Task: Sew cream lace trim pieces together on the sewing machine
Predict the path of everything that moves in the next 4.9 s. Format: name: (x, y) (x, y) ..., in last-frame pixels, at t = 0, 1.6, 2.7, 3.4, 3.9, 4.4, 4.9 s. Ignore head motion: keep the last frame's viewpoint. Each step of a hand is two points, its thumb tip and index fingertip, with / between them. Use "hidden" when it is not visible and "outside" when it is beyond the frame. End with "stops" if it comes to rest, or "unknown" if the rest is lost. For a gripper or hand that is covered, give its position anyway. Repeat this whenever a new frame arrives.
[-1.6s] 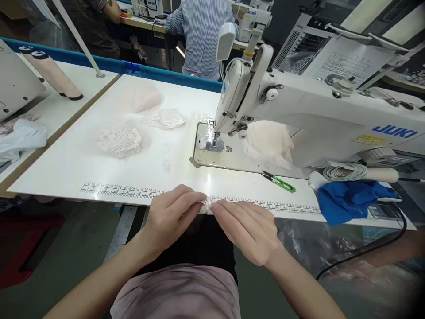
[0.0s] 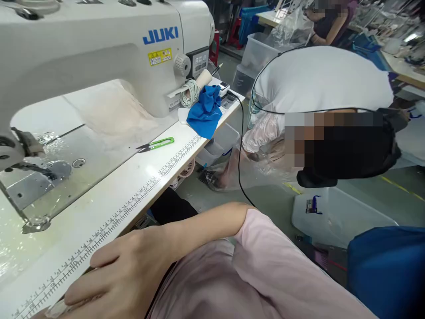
cream lace piece: hidden hidden hidden outside outside (37, 313) (31, 303)

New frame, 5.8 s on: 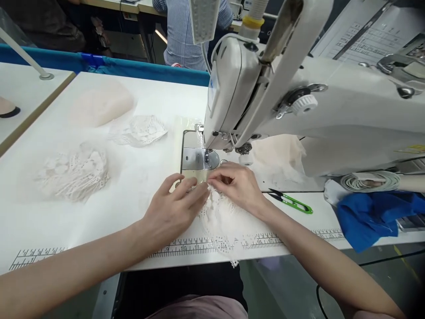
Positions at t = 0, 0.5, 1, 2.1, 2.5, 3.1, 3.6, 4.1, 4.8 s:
cream lace piece: (218, 215) (222, 200) (218, 195) (217, 184) (216, 183) (217, 181) (218, 171) (214, 162) (213, 163)
left hand: (200, 193)/(208, 193) (201, 192)/(209, 181) (202, 183)/(209, 173) (210, 184)/(210, 167) (209, 183)/(210, 166) (209, 183)/(209, 165) (205, 169)/(207, 165) (205, 160)/(205, 168) (209, 165)/(206, 169)
right hand: (210, 178)/(208, 181) (229, 165)/(236, 164) (214, 175)/(215, 167) (215, 168)/(214, 160) (217, 167)/(214, 157) (219, 168)/(215, 162) (222, 168)/(219, 169) (219, 164)/(216, 165) (216, 163)/(215, 163)

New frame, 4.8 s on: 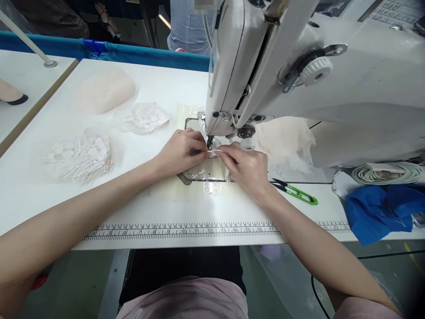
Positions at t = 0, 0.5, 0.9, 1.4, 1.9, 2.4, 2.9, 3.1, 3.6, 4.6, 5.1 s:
cream lace piece: (215, 151) (214, 150) (213, 149) (214, 149) (213, 149) (214, 149) (213, 148) (214, 149) (213, 148) (213, 153) (218, 163)
left hand: (211, 152)/(208, 157) (209, 175)/(211, 160) (211, 176)/(211, 162) (210, 172)/(211, 158) (210, 171)/(212, 156) (210, 168)/(211, 153) (209, 171)/(210, 161) (210, 168)/(211, 159) (210, 165)/(209, 157) (211, 163)/(209, 153) (213, 168)/(217, 157)
right hand: (218, 151)/(217, 151) (218, 165)/(216, 166) (222, 164)/(216, 167) (223, 160)/(216, 164) (216, 160)/(214, 158) (216, 159)/(214, 154) (218, 161)/(213, 155) (218, 161)/(213, 154) (215, 164)/(213, 156) (215, 162)/(213, 151) (223, 153)/(217, 144)

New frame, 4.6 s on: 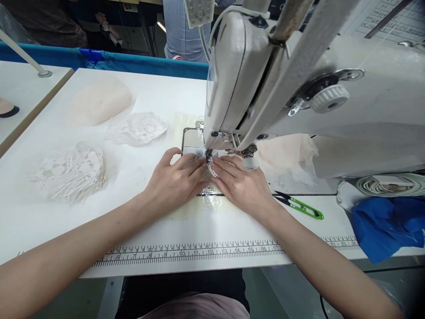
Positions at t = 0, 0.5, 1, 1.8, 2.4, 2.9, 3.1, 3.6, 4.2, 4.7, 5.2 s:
cream lace piece: (212, 167) (217, 177) (216, 177) (202, 162) (201, 159) (201, 161) (200, 162) (203, 165) (201, 167) (201, 162) (198, 158)
left hand: (210, 177)/(207, 167) (211, 183)/(216, 171) (203, 182)/(207, 173) (208, 185)/(211, 171) (209, 188)/(211, 169) (200, 180)/(204, 178) (201, 176)/(204, 175) (201, 171)/(209, 162) (210, 167)/(205, 165) (201, 179)/(211, 173) (201, 181)/(210, 176)
right hand: (214, 176)/(212, 164) (222, 167)/(216, 157) (242, 169)/(222, 168) (231, 178)/(213, 175) (230, 178)/(213, 173) (226, 174)/(213, 170) (220, 175)/(209, 168) (218, 160)/(219, 161) (216, 165)/(213, 166) (219, 177)/(214, 178) (219, 181)/(213, 179)

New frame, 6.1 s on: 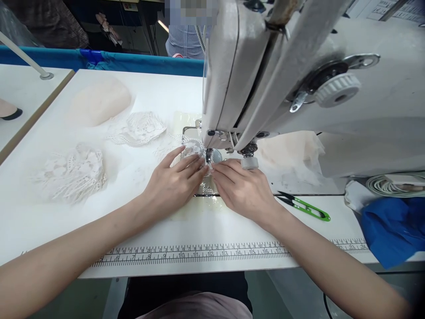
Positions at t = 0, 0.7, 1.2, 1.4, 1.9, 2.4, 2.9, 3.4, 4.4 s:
cream lace piece: (197, 154) (197, 155) (195, 149) (195, 148) (194, 144) (192, 141) (169, 205) (155, 202) (137, 125)
left hand: (200, 176)/(212, 169) (200, 182)/(210, 178) (202, 175)/(209, 167) (202, 175)/(208, 166) (202, 174)/(208, 162) (186, 158)/(189, 157) (171, 179)/(175, 184) (116, 201)/(117, 210) (54, 176)/(61, 173)
right hand: (221, 177)/(212, 171) (224, 175)/(212, 174) (224, 171)/(212, 165) (224, 171)/(210, 165) (225, 170)/(212, 164) (229, 168)/(216, 161) (178, 192)/(176, 193) (158, 200)/(170, 201) (150, 161)/(140, 157)

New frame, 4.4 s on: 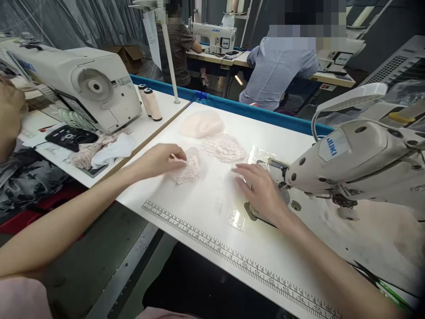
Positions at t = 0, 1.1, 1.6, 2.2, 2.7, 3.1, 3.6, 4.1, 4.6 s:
cream lace piece: (186, 166) (144, 91) (271, 250) (274, 232) (275, 228) (275, 230) (276, 229) (285, 233) (268, 230)
left hand: (186, 164)/(184, 162) (161, 74)/(140, 78) (286, 248)/(271, 228) (284, 215)/(274, 211) (287, 214)/(285, 213) (285, 214)/(283, 214) (283, 214)/(284, 215) (286, 221)/(298, 226) (271, 215)/(269, 202)
right hand: (240, 177)/(231, 171) (269, 234)/(258, 225) (299, 249)/(294, 245) (288, 221)/(289, 221) (293, 223)/(292, 215) (292, 225)/(291, 218) (295, 224)/(290, 218) (303, 243)/(297, 250) (284, 213)/(282, 217)

